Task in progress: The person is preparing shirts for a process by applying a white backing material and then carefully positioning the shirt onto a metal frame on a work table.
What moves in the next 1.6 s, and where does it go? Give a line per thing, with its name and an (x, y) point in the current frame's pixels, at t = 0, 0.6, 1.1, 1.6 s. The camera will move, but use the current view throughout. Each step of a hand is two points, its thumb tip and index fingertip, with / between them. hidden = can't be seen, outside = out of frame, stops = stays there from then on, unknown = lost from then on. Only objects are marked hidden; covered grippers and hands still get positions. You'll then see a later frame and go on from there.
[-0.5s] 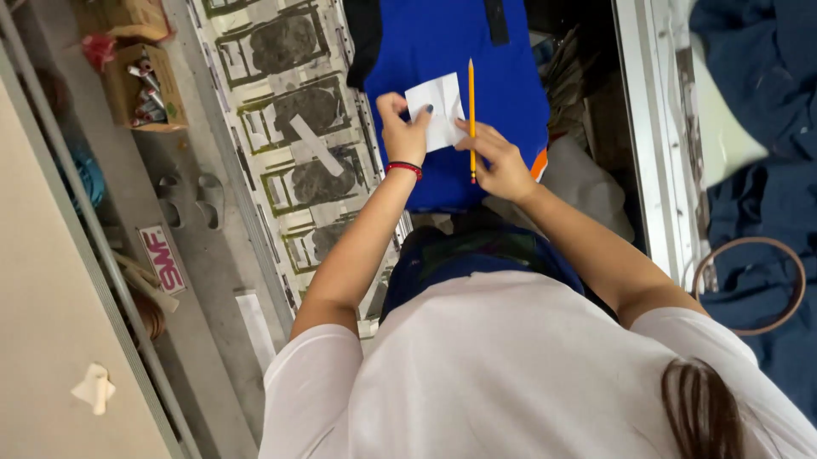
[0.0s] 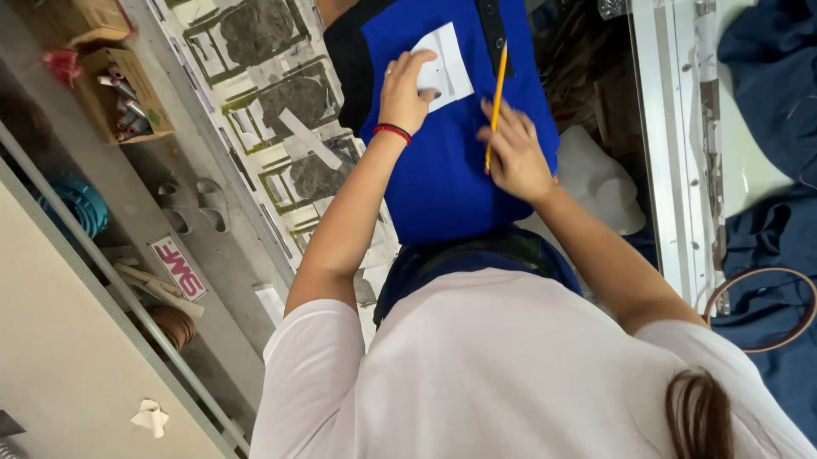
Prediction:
white paper square: (442, 66) (443, 74) (444, 79) (445, 84)
yellow pencil: (495, 107) (503, 157) (503, 159) (481, 123)
left hand: (431, 90)/(435, 60) (429, 99)/(437, 67) (431, 105)/(438, 72) (431, 111)/(438, 78)
right hand: (494, 144)/(480, 141) (496, 185)/(489, 181) (495, 187)/(489, 182) (472, 156)/(470, 148)

